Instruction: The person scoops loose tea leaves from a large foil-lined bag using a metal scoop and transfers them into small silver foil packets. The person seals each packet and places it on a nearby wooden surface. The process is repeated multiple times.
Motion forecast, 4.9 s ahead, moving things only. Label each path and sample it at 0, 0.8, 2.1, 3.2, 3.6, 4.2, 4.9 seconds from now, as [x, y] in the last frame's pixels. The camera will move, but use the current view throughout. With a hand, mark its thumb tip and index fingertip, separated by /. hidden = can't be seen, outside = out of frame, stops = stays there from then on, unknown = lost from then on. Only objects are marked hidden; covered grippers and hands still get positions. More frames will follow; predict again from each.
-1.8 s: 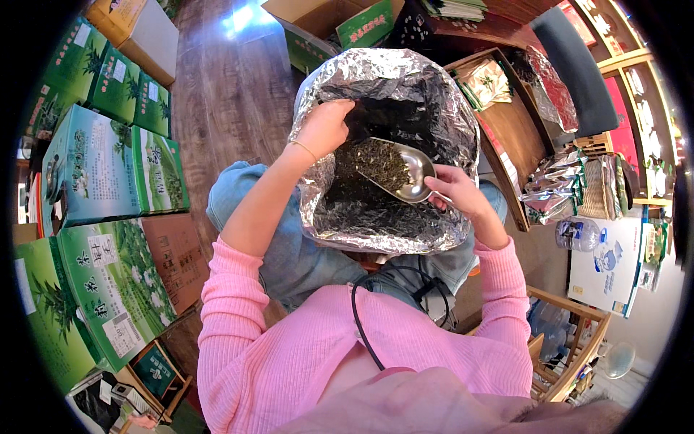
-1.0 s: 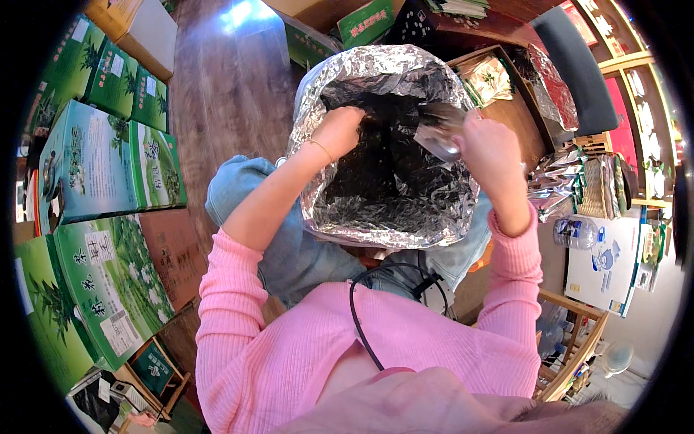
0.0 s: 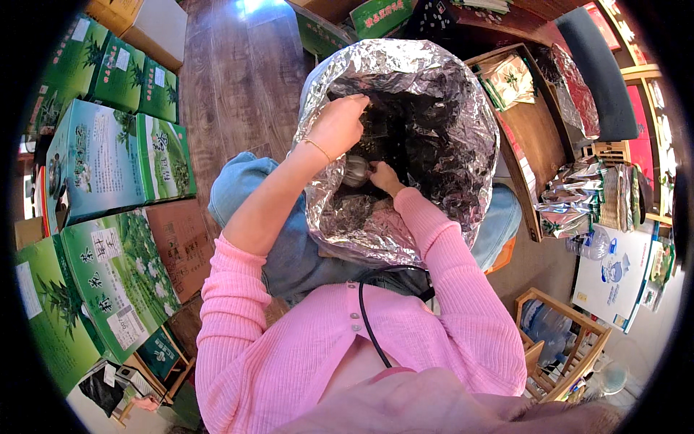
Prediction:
metal scoop: [356, 170] [367, 158] [441, 150] [353, 180] [362, 157] [401, 170] [454, 127]
left hand: [354, 119]/[366, 99] [351, 113]/[362, 92] [354, 125]/[364, 105] [353, 117]/[365, 94] [354, 111]/[367, 88] [353, 111]/[364, 90] [364, 131]/[376, 111]
right hand: [364, 174]/[371, 167] [385, 163]/[383, 164] [467, 154]/[470, 156] [366, 177]/[365, 169] [376, 161]/[374, 155] [431, 180]/[426, 184] [479, 141]/[490, 142]

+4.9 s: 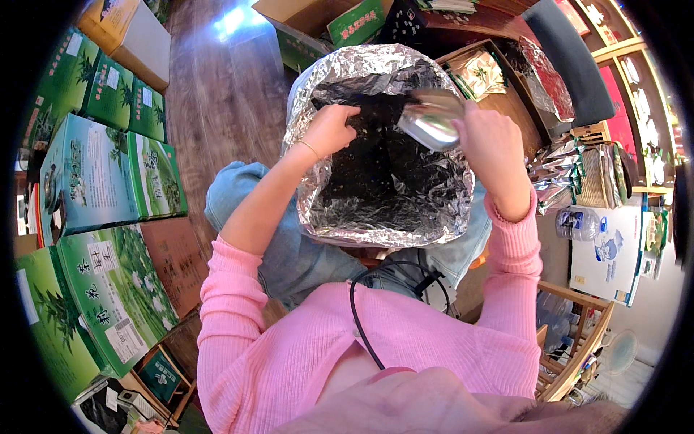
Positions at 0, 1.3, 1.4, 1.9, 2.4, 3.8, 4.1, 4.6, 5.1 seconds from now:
metal scoop: [432, 119] [354, 177] stops
small silver foil packet with green trim: [361, 119] [383, 130] [379, 133] [366, 142] [397, 151] [413, 122] [409, 123] [394, 120] [401, 126]
left hand: [349, 131]/[359, 113] [381, 137]/[397, 93] [408, 180]/[450, 140] [470, 233]/[474, 226] [449, 179]/[456, 150] [392, 157]/[379, 105] [394, 146]/[377, 99] [368, 106]/[368, 99] [385, 123]/[369, 74]
right hand: [454, 126]/[465, 126] [355, 121]/[359, 111] [354, 123]/[357, 111] [358, 133]/[363, 122] [381, 124]/[383, 116] [423, 134]/[437, 127] [420, 124]/[430, 122] [409, 116]/[419, 113] [396, 114]/[397, 105]

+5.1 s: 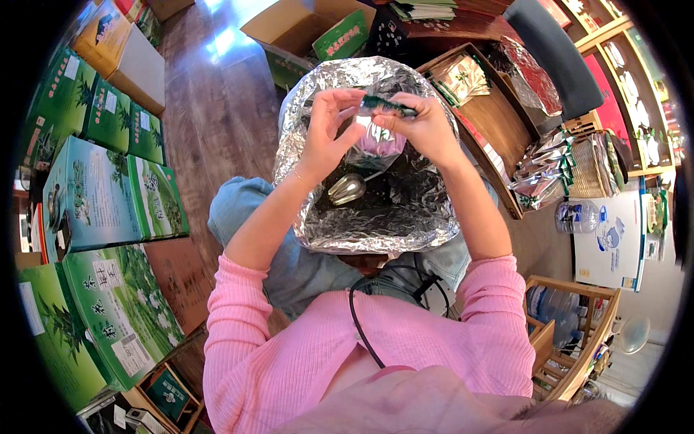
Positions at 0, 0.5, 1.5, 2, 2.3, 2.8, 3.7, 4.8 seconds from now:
small silver foil packet with green trim: [377, 135] [407, 132] [544, 125] stops
small silver foil packet with green trim: hidden hidden hidden hidden hidden [472, 76] [469, 77] [473, 119]
left hand: [366, 133]/[348, 89] [383, 170]/[378, 127] [361, 150]/[366, 123] [360, 149]/[367, 123] [363, 151]/[368, 127] [362, 149]/[368, 128] [364, 152]/[371, 135] [355, 136]/[337, 89]
right hand: [375, 124]/[376, 116] [411, 109]/[416, 104] [559, 114]/[562, 110] [557, 119]/[561, 121] [564, 120]/[565, 119] [537, 107]/[538, 101] [476, 88]/[488, 75] [473, 155]/[453, 125]

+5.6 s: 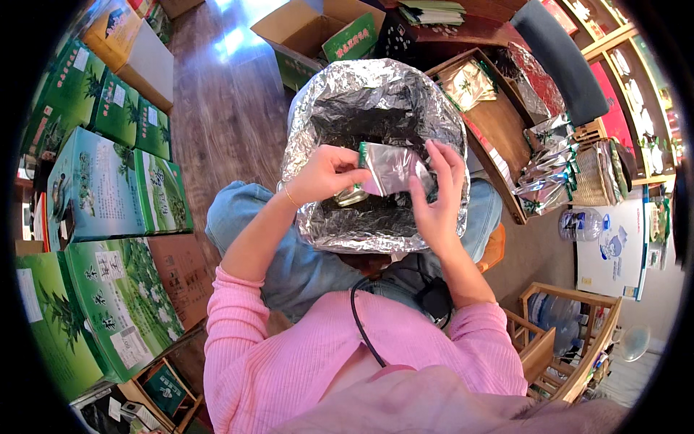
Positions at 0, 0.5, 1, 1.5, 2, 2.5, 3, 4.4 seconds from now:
small silver foil packet with green trim: [393, 169] [381, 190] [391, 179] [391, 180] [393, 203] [389, 210] [389, 209] [399, 209]
left hand: [367, 176]/[357, 182] [376, 167]/[377, 181] [370, 160]/[375, 174] [374, 170]/[376, 178] [380, 188]/[384, 192] [375, 192]/[380, 195] [377, 191]/[383, 192] [386, 209]/[383, 205]
right hand: [420, 176]/[430, 144] [391, 184]/[386, 167] [391, 186]/[385, 168] [398, 191]/[389, 173] [442, 222]/[431, 209] [562, 415]/[566, 391] [535, 338]/[533, 329] [397, 206]/[401, 187]

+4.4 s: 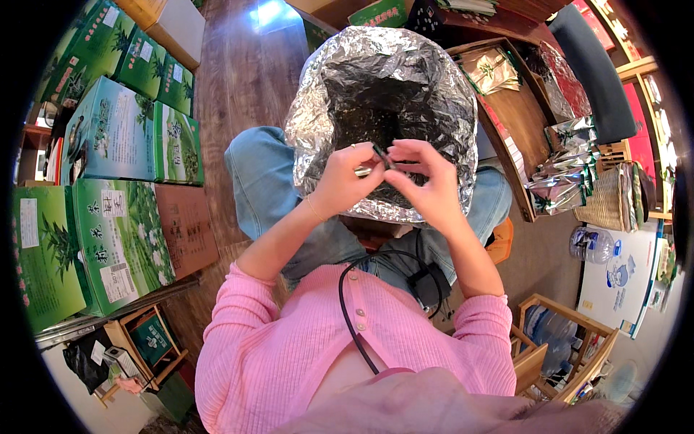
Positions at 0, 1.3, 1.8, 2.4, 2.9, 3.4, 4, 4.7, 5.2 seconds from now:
small silver foil packet with green trim: [384, 158] [382, 108] [405, 110] [407, 144] [408, 172] [409, 177] [405, 134] [392, 130] [358, 117]
left hand: [382, 171]/[379, 166] [394, 181]/[393, 173] [392, 171]/[387, 165] [423, 218]/[421, 203] [382, 107]/[369, 119] [386, 112]/[373, 133] [356, 95]/[357, 116] [387, 130]/[386, 125] [340, 113]/[353, 102]
right hand: [392, 167]/[398, 149] [389, 170]/[388, 142] [392, 169]/[397, 143] [409, 143]/[411, 116] [396, 180]/[382, 162] [404, 168]/[396, 146] [460, 148]/[447, 139] [392, 160]/[392, 158] [396, 107]/[394, 105]

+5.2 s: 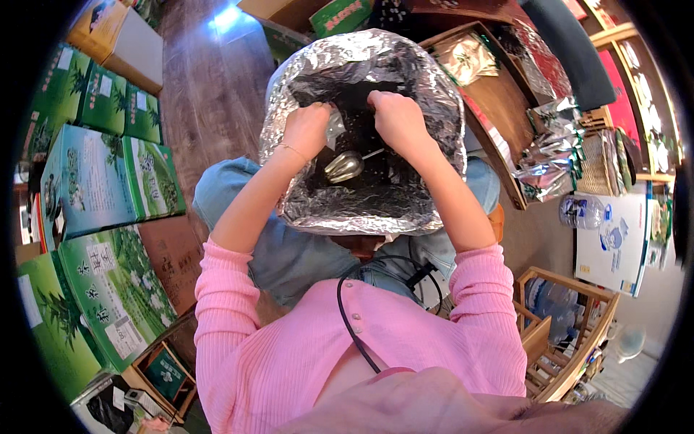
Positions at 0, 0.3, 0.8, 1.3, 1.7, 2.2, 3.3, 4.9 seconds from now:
metal scoop: [344, 166] [347, 165] [346, 174] [340, 169] [333, 158] [332, 166] [335, 184] [390, 130]
small silver foil packet with green trim: [334, 127] [336, 123] [332, 121] [329, 112] [332, 108] [334, 109] [335, 108] [352, 122]
left hand: [314, 126]/[326, 112] [314, 125]/[329, 107] [313, 122]/[326, 102] [314, 112]/[328, 94] [314, 109]/[327, 89] [317, 110]/[330, 91] [318, 111]/[332, 90] [342, 126]/[358, 106]
right hand: [373, 112]/[371, 111] [364, 159]/[362, 151] [368, 175]/[366, 162] [350, 170]/[358, 173] [348, 165]/[342, 149] [347, 175]/[341, 157] [346, 180]/[343, 174] [424, 134]/[438, 142]

